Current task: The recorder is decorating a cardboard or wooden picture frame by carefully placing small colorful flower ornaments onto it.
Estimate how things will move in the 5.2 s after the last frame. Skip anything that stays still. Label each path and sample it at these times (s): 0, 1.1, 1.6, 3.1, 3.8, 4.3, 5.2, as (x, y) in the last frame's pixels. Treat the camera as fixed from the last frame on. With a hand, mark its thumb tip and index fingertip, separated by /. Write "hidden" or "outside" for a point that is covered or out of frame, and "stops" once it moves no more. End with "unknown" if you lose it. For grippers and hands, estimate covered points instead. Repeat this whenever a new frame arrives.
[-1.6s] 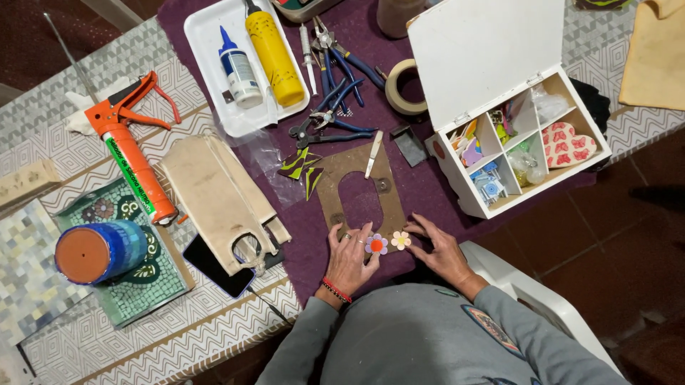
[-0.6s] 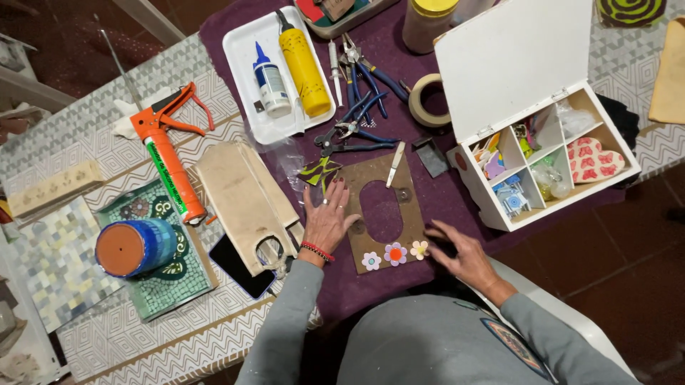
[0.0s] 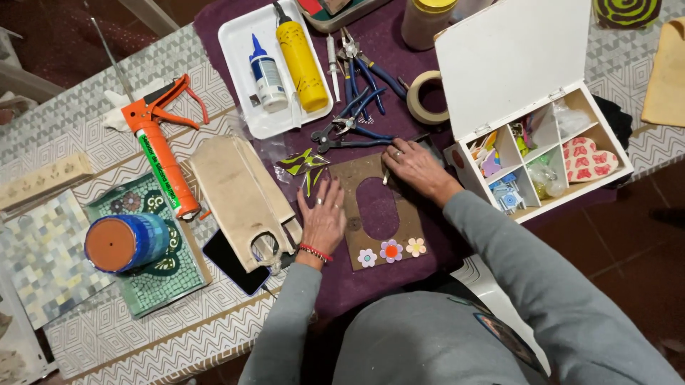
cream flat stick tool: (387, 173) (443, 187) (441, 202) stops
left hand: (340, 210)/(341, 190) (416, 207)/(407, 175) (361, 229)/(356, 208) (379, 272)/(353, 243) (383, 269)/(352, 241) stops
right hand: (393, 159)/(384, 154) (443, 213)/(439, 196) (434, 227)/(417, 218) (404, 266)/(394, 230) (402, 265)/(390, 230) stops

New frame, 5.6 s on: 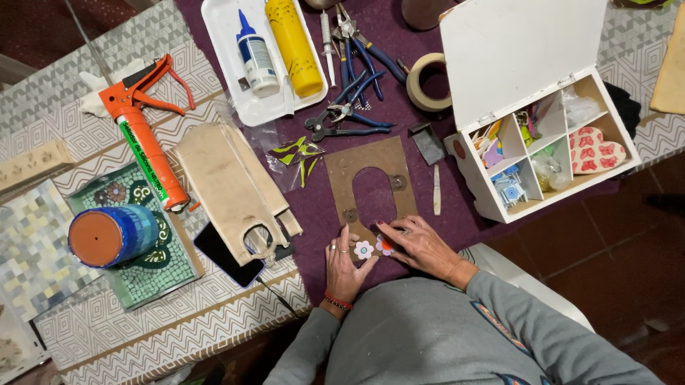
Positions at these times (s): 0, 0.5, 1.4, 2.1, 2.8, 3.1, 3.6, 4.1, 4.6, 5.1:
left hand: (377, 256)/(347, 225) (374, 258)/(335, 232) (371, 258)/(330, 234) (371, 258)/(335, 233) (372, 259)/(339, 233) (373, 259)/(339, 232) (395, 258)/(378, 216) (394, 252)/(375, 216) stops
right hand: (393, 253)/(381, 222) (391, 257)/(381, 221) (387, 259)/(367, 228) (391, 257)/(368, 224) (393, 255)/(368, 224) (395, 251)/(372, 223) (421, 248)/(427, 207) (420, 246)/(423, 209) stops

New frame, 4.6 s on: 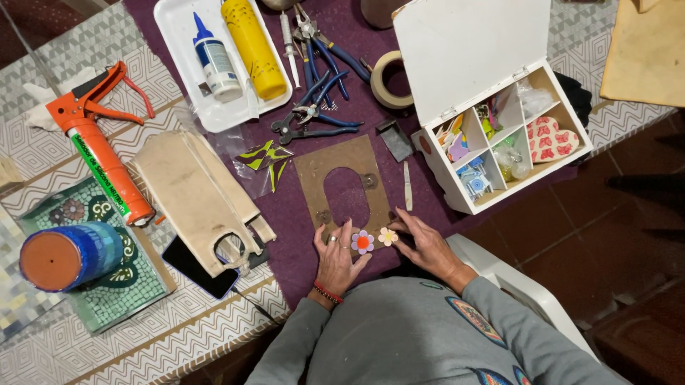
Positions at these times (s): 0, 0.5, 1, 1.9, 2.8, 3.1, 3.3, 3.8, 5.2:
lilac and pink cutout: (458, 151) (458, 151) (458, 151) (458, 151) hidden hidden hidden (512, 114) (540, 137)
left hand: (369, 252)/(349, 219) (368, 251)/(351, 219) (371, 247)/(358, 213) (366, 260)/(359, 219) (306, 219)/(315, 190) (314, 210)/(327, 186) (324, 203)/(337, 182) (400, 159)/(412, 143) (463, 139)/(463, 139)
right hand: (399, 244)/(397, 208) (399, 243)/(397, 208) (404, 231)/(395, 204) (422, 224)/(409, 211) (477, 154)/(470, 147) (469, 149)/(463, 148) (472, 145)/(474, 153) (521, 123)/(519, 114) (565, 125)/(557, 124)

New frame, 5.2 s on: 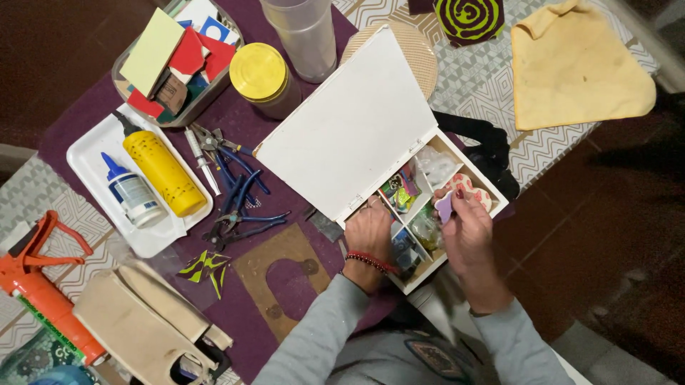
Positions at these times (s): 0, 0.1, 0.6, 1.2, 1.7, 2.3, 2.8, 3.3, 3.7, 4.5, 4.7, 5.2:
blue flower with yellow and black center: hidden hidden hidden hidden hidden (353, 226) (338, 251) (336, 257) (305, 253) (306, 277) (307, 278) (290, 282)
lilac and pink cutout: (444, 205) (448, 206) (445, 200) (403, 202) hidden hidden hidden hidden hidden hidden hidden hidden
bunch of orange and white cutouts: hidden hidden (362, 202) (372, 209) (390, 219) (383, 223) (391, 212) (372, 225) (375, 220) (374, 223) stops
left hand: (377, 214)/(379, 213) (379, 215)/(379, 213) (365, 216)/(349, 211) (368, 219)/(357, 208) (385, 238)/(377, 219) (358, 228)/(349, 218) (336, 267)/(336, 264) (337, 268)/(332, 261) (315, 269)/(301, 259) (308, 286)/(300, 292) (308, 285)/(298, 293) (289, 291)/(270, 281)
right hand: (460, 194)/(454, 192) (459, 194)/(453, 192) (436, 202)/(442, 185) (395, 210)/(395, 192) (388, 207)/(391, 191) (391, 206)/(386, 197) (392, 221)/(394, 204) (384, 221)/(383, 219) (380, 225)/(383, 216) (377, 228)/(382, 226) (380, 230)/(380, 205) (399, 260)/(400, 246)

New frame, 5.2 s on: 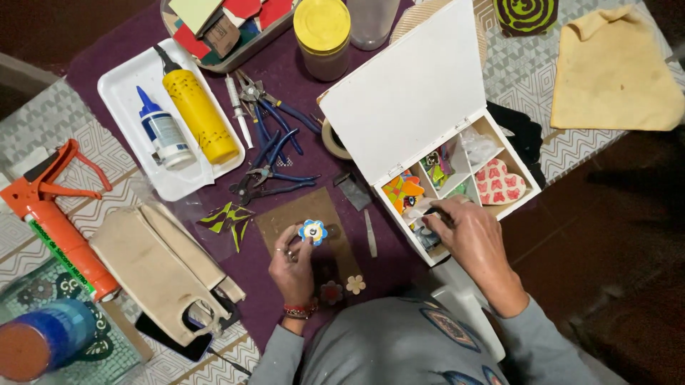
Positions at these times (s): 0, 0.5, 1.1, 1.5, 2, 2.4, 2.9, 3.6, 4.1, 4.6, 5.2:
small pale yellow flower: (355, 284) (355, 284) (355, 284) (344, 289) (387, 280) (375, 290) stops
blue flower with yellow and black center: (312, 232) (300, 261) (293, 280) (285, 286) (341, 287) (343, 284) (340, 290) stops
left hand: (310, 240)/(293, 228) (298, 264)/(291, 253) (280, 290)/(275, 274) (275, 293)/(270, 279) (331, 281)/(336, 273) (335, 276)/(341, 274) (333, 312)/(317, 278) (329, 314)/(307, 277) (306, 324)/(260, 297) (302, 324)/(260, 302) (325, 317)/(299, 292)
right hand: (428, 221)/(430, 209) (427, 189)/(426, 182) (392, 236)/(384, 228) (341, 311)/(331, 281) (376, 297)/(370, 280) (354, 309)/(351, 286) (353, 303)/(351, 284) (353, 301)/(351, 282) (352, 306)/(349, 283) (348, 304)/(346, 280) (347, 302)/(347, 284)

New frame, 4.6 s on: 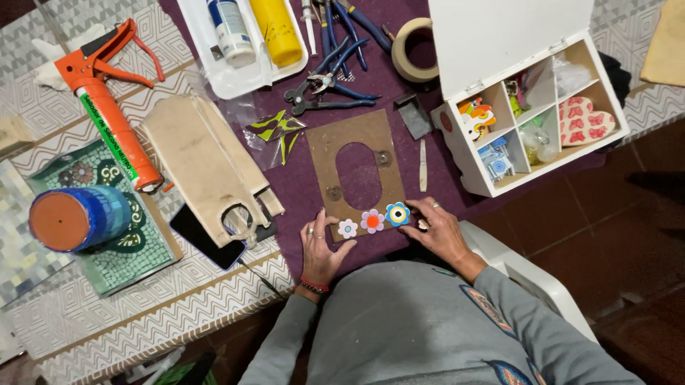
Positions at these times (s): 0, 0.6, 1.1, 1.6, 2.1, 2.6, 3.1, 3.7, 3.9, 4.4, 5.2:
lilac flower with orange center: (372, 221) (372, 221) (373, 220) (373, 220) (373, 221) (373, 220) (373, 222) (373, 222) (375, 222) (327, 185) (343, 197)
left hand: (355, 241)/(322, 209) (379, 237)/(364, 202) (379, 230)/(363, 198) (377, 230)/(362, 197) (377, 231)/(363, 198) (376, 232)/(362, 198) (374, 236)/(357, 198) (369, 240)/(357, 208) (375, 236)/(368, 202) (333, 198)/(298, 165) (347, 210)/(317, 175)

